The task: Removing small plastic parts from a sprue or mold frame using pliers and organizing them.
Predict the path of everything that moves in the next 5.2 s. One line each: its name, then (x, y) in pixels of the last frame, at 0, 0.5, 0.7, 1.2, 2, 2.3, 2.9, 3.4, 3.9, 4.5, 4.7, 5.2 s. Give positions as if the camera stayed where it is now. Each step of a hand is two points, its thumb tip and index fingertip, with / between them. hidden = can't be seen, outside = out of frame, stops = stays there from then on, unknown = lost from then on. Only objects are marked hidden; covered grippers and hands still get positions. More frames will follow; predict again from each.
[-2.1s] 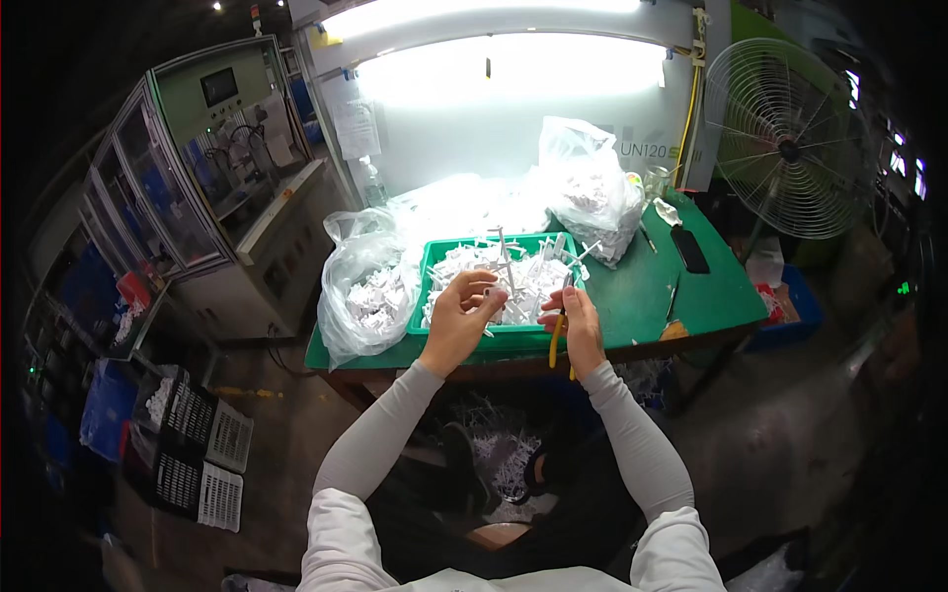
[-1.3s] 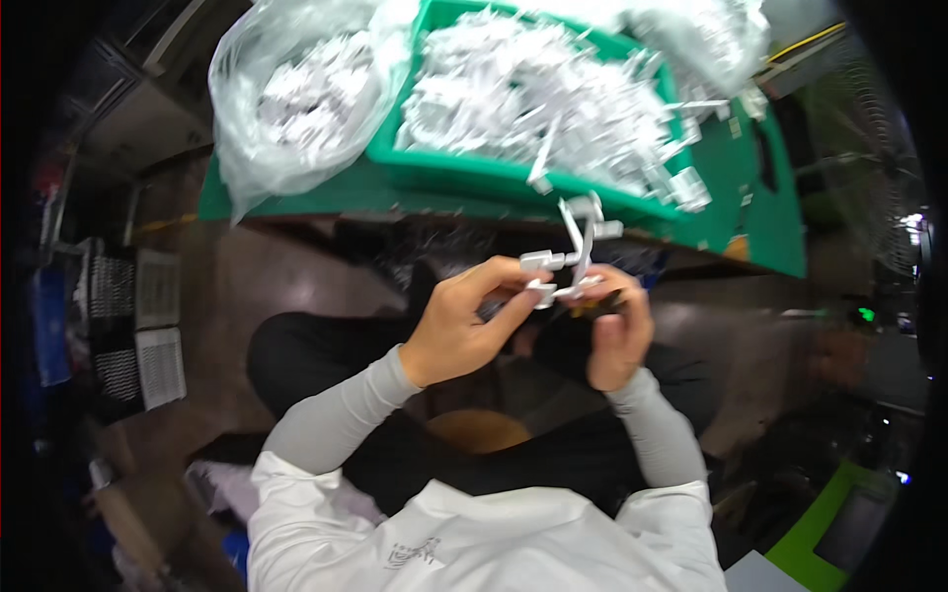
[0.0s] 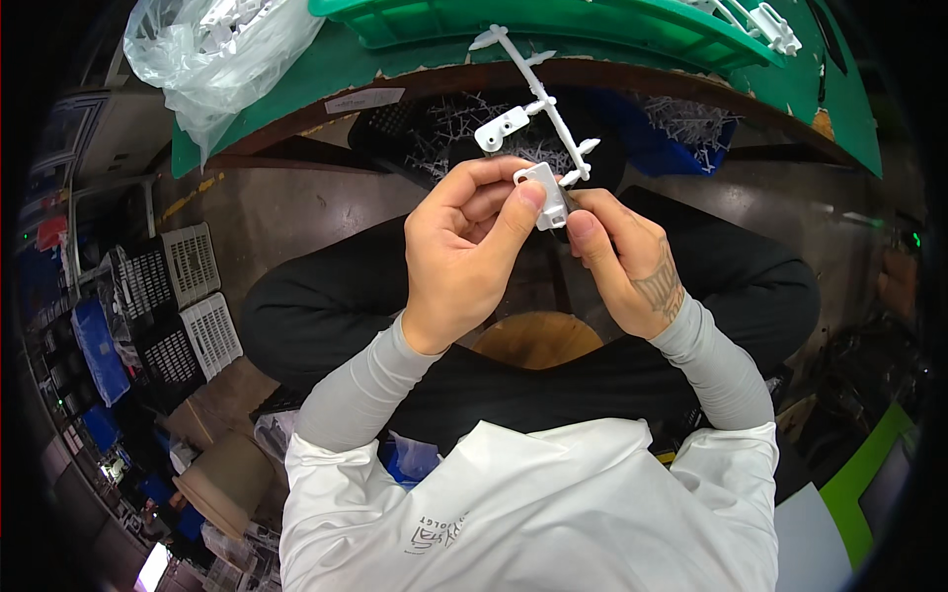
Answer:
yellow-handled cutting pliers: (570, 207) (562, 198) (542, 201) (545, 197) (546, 200) (542, 188) (573, 204) (502, 228) (493, 229) (635, 158) (658, 156) (564, 188)
white plastic sprue: (545, 104) (512, 132) (543, 148) (552, 150) (551, 150) (551, 145) hidden hidden hidden hidden hidden hidden
white plastic sprue: hidden hidden hidden hidden hidden hidden hidden hidden outside (548, 120) (573, 120) (526, 66)
white plastic bracket: (544, 197) (497, 236) (510, 251) (526, 255) (522, 254) (523, 247) hidden hidden hidden hidden hidden hidden
white plastic bracket: hidden hidden hidden hidden hidden hidden hidden hidden hidden (537, 214) (548, 210) (524, 176)
left hand: (533, 194)/(531, 168) (477, 153)/(478, 162) (490, 169)/(504, 179) (514, 180)/(521, 193) (509, 171)/(524, 187) (512, 174)/(521, 185) outside unknown
right hand: (573, 222)/(566, 206) (560, 220)/(558, 195) (552, 218)/(556, 173) (551, 213)/(550, 195) (553, 213)/(550, 200) (549, 206)/(551, 194) (561, 213)/(581, 189) (513, 243)/(513, 236) (506, 241)/(503, 236) (562, 196)/(567, 164) (575, 187)/(581, 145) (574, 199)/(557, 178)

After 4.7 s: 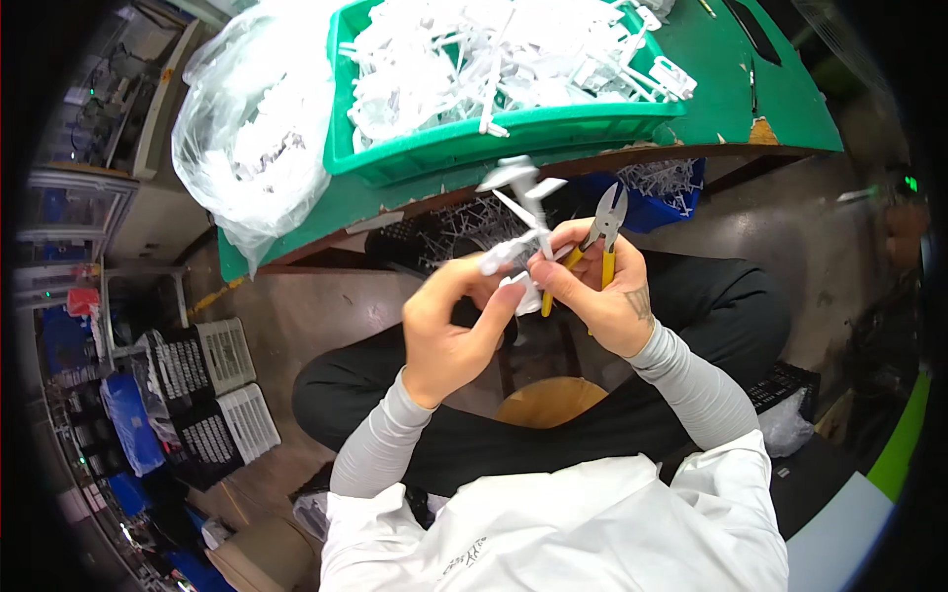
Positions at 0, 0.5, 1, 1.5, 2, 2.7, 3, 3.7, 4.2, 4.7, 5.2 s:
yellow-handled cutting pliers: (604, 231) (539, 272) (537, 276) (518, 294) (539, 266) (540, 266) (534, 257) (544, 291) (543, 319) (528, 321) (521, 322)
white plastic sprue: (533, 219) (488, 188) (500, 193) (501, 208) (525, 223) (529, 225) (523, 214) hidden hidden hidden hidden
white plastic bracket: (524, 293) (500, 271) (507, 275) (498, 306) (503, 322) (505, 325) (501, 320) hidden hidden hidden hidden
left hand: (515, 291)/(491, 260) (484, 262)/(488, 242) (497, 265)/(496, 248) (471, 250)/(481, 247) (488, 258)/(505, 263) (496, 263)/(507, 269) (497, 260)/(504, 266) (198, 36)/(195, 36) (467, 7)/outside (481, 17)/outside outside
right hand: (542, 272)/(544, 237) (546, 280)/(534, 265) (545, 286)/(535, 269) (525, 308)/(520, 295) (550, 276)/(542, 245) (547, 280)/(544, 259) (542, 274)/(543, 251) (551, 305)/(552, 271) (538, 327)/(557, 310) (525, 337)/(540, 314) (522, 337)/(535, 313)

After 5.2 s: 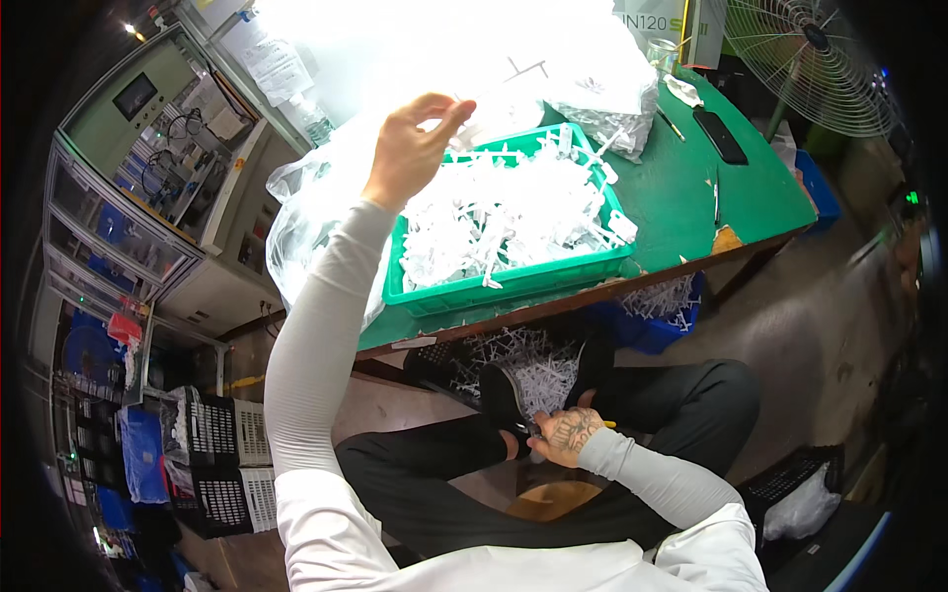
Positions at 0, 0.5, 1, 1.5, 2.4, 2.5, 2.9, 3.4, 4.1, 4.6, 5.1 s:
yellow-handled cutting pliers: (529, 431) (587, 341) (594, 344) (572, 359) (542, 383) (542, 385) (541, 386) (533, 395) (539, 379) stops
white plastic sprue: (511, 86) (556, 340) (544, 344) (555, 370) (502, 321) (499, 321) (507, 321) (502, 341) (529, 348) (532, 349) (540, 350)
white plastic bracket: hidden hidden hidden hidden (515, 379) (512, 379) (515, 381) (507, 402) (511, 417) (510, 418) (519, 421)
left hand: (474, 109)/(459, 107) (536, 391)/(541, 363) (513, 371)/(536, 364) (531, 388)/(541, 365) (505, 378)/(512, 362) (505, 377)/(512, 362) (509, 377)/(515, 364) (485, 362)/(495, 366) (505, 372)/(520, 376) (505, 371)/(520, 376) (516, 375)/(529, 381)
right hand: (529, 442)/(542, 424) (550, 369)/(560, 346) (584, 364)/(575, 357) (546, 396)/(544, 372) (549, 385)/(542, 379) (550, 386)/(543, 380) (544, 391)/(543, 384) (538, 403)/(535, 394) (544, 389)/(542, 367) (545, 391)/(543, 370) (546, 390)/(547, 375)

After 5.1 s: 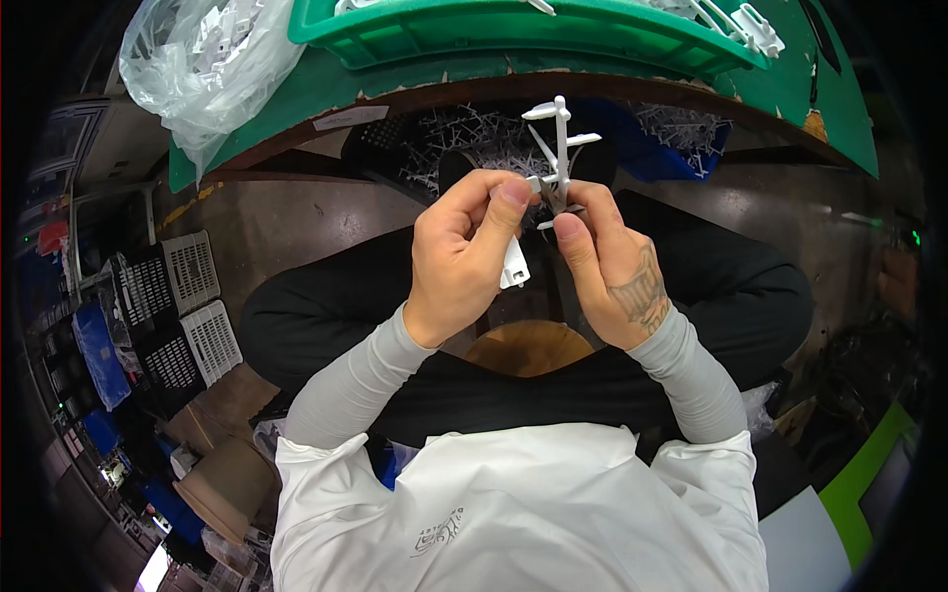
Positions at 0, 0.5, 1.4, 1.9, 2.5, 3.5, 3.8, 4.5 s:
yellow-handled cutting pliers: (557, 201) (556, 219) (527, 240) (567, 193) (564, 206) (546, 216) stops
white plastic sprue: hidden hidden hidden (615, 255) (500, 82) (519, 98) (519, 101) (523, 107)
white plastic bracket: hidden hidden hidden (537, 208) (490, 176) (516, 200) stops
left hand: (520, 188)/(534, 198) outside unknown
right hand: (562, 219)/(561, 192) (553, 233)/(568, 179) (506, 262)/(535, 183) (569, 220)/(551, 165) (573, 221)/(553, 178) (556, 228)/(543, 190) (557, 229)/(537, 196) (556, 230)/(542, 190)

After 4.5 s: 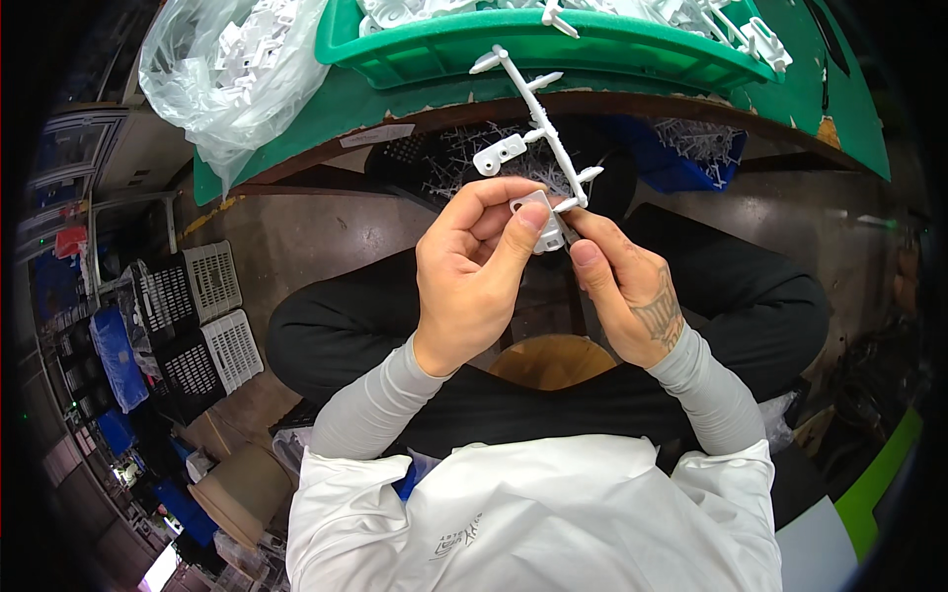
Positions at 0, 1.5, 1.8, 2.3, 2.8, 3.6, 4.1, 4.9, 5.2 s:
yellow-handled cutting pliers: (567, 234) (569, 221) (569, 221) (572, 225) (582, 213) (547, 255) stops
white plastic sprue: (545, 126) (566, 170) (567, 170) (578, 178) (584, 169) hidden hidden hidden hidden
white plastic bracket: (541, 223) (528, 282) (528, 282) (541, 285) (518, 250) hidden hidden hidden hidden
left hand: (538, 212)/(538, 188) (521, 198)/(545, 202) (524, 200)/(543, 206) (535, 208)/(544, 223) (497, 174)/(507, 180) unknown
right hand: (578, 248)/(565, 208) (578, 244)/(578, 196) (578, 244)/(578, 196) (574, 247)/(579, 208) (580, 227)/(586, 203) (548, 263)/(559, 205) (546, 272)/(553, 214) (537, 274)/(542, 218) (546, 269)/(551, 213)

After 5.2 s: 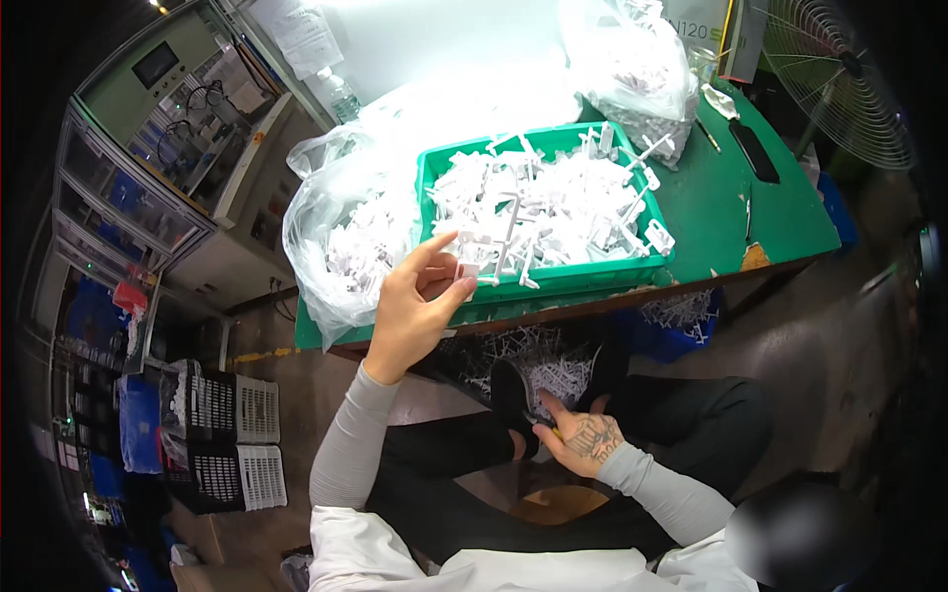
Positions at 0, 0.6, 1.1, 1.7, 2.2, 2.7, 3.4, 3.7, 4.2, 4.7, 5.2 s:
yellow-handled cutting pliers: (541, 420) (547, 395) (546, 403) (546, 403) (540, 408) (550, 391) (553, 394) (550, 390) (549, 413) (540, 418) (539, 418)
white plastic sprue: (507, 240) (518, 326) (525, 335) (528, 338) (523, 346) (546, 356) (553, 362) (552, 357) hidden hidden hidden
white plastic bracket: (470, 266) (521, 388) (523, 395) (525, 397) (518, 412) (522, 428) (525, 434) (528, 432) hidden hidden hidden
left hand: (473, 276)/(463, 241) (512, 383)/(512, 371) (517, 388)/(519, 374) (519, 387)/(520, 379) (496, 367)/(510, 371) (513, 379)/(530, 389) (520, 384)/(536, 396) (519, 381)/(533, 394) (317, 221)/(316, 218) (444, 144)/(446, 136) (490, 118)/(476, 104)
right hand: (542, 430)/(547, 391) (547, 406)/(541, 384) (546, 411)/(539, 389) (547, 412)/(540, 388) (544, 418)/(539, 401) (550, 406)/(555, 373) (553, 407)/(557, 385) (547, 405)/(553, 388) (546, 421)/(556, 381) (534, 427)/(547, 390) (534, 429)/(545, 392)

